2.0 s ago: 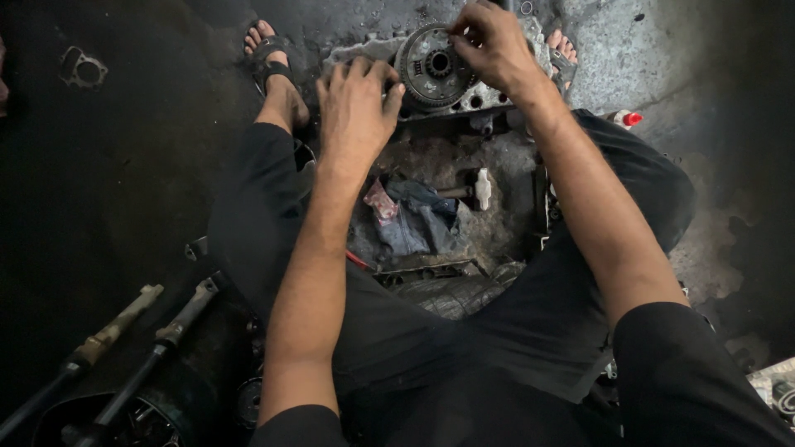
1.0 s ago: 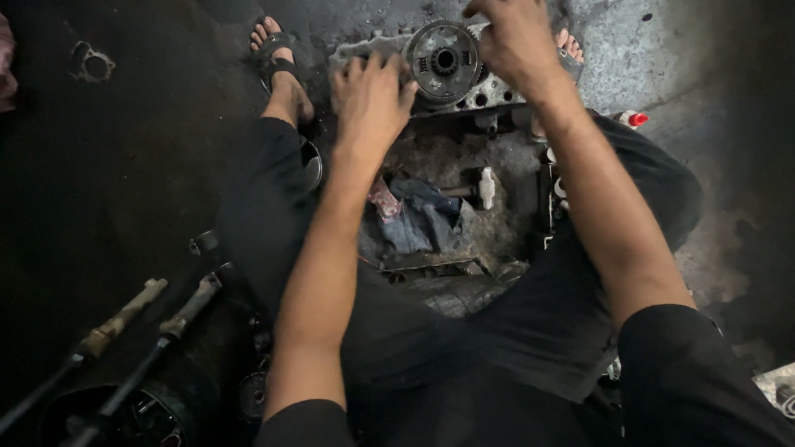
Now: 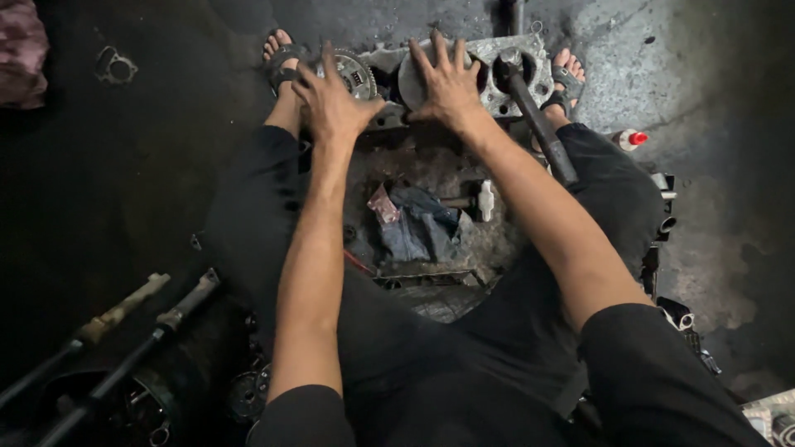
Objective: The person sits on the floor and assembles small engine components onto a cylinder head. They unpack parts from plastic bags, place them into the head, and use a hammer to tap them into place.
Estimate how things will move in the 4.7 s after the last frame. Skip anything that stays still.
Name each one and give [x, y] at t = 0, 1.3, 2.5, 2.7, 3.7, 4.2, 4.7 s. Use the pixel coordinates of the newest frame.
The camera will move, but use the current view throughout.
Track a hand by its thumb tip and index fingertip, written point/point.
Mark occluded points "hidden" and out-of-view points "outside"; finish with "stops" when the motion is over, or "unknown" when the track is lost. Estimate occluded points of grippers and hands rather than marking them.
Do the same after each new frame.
round metal clutch basket with brassy interior: [429, 79] [419, 80] [421, 83] [438, 133] [426, 86] [432, 90] [443, 83]
large dark-handled hammer: [537, 120] [537, 120] [537, 120] [537, 120] [537, 104] [537, 96] [573, 42]
left hand: [388, 99]/[323, 28] [403, 80]/[368, 32] [416, 98]/[390, 66] [420, 93]/[397, 63] [402, 108]/[380, 71] [439, 129]/[406, 60] [450, 117]/[426, 65]
right hand: [407, 124]/[405, 28] [406, 129]/[385, 39] [431, 61]/[426, 37] [486, 116]/[454, 85] [515, 66]/[513, 62] [507, 114]/[532, 90] [527, 68]/[569, 41]

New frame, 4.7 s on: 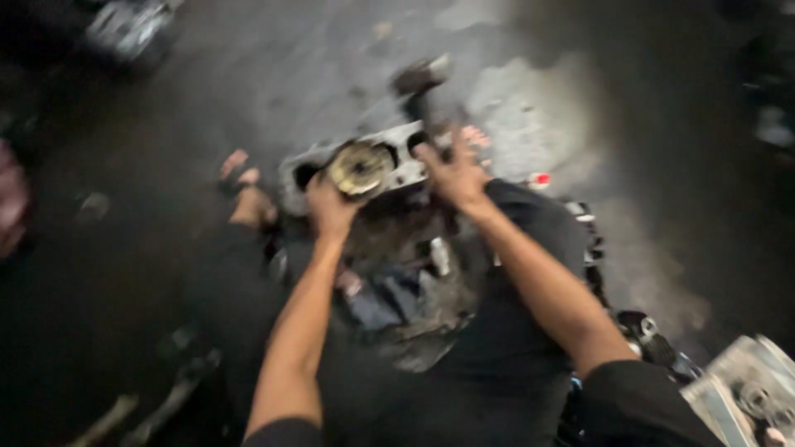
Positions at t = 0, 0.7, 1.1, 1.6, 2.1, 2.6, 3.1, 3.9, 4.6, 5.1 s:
large dark-handled hammer: [431, 120] [391, 177] [386, 184] [390, 175] [398, 164] [403, 166] [399, 164] [394, 194] [391, 184] [388, 193]
left hand: [374, 192]/[344, 157] [383, 192]/[333, 136] [383, 183]/[333, 131] [390, 183]/[330, 137] [389, 187]/[329, 138] [389, 191]/[333, 142] stops
right hand: [413, 144]/[436, 121] [378, 185]/[387, 172] [373, 195]/[381, 179] [380, 189]/[388, 171] [382, 179]/[390, 166] [384, 179]/[392, 166] [379, 177]/[387, 168] [381, 200]/[396, 187] [381, 194]/[393, 185] [380, 204]/[393, 188]

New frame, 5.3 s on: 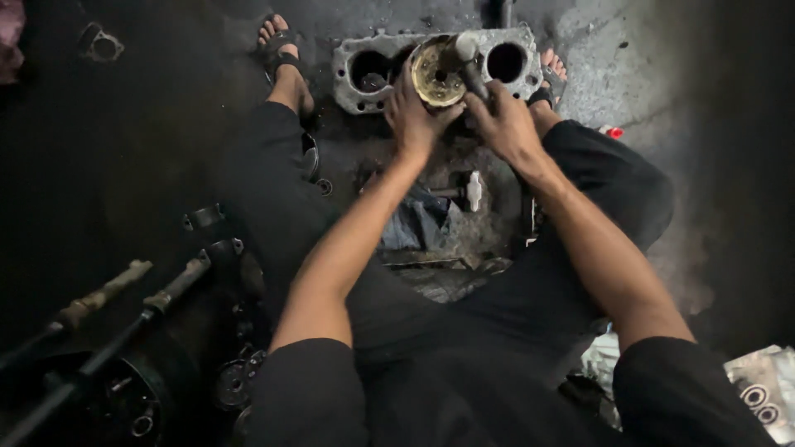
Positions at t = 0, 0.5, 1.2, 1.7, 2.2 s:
large dark-handled hammer: [478, 88] [488, 81] [461, 104] [466, 99] [471, 94]
left hand: [471, 113]/[408, 56] [459, 78]/[412, 8] [449, 103]/[413, 21] [460, 111]/[420, 30] [464, 110]/[421, 30]
right hand: [464, 96]/[480, 80] [470, 82]/[484, 79] [449, 110]/[468, 105] [459, 113]/[470, 103] [461, 107]/[474, 91]

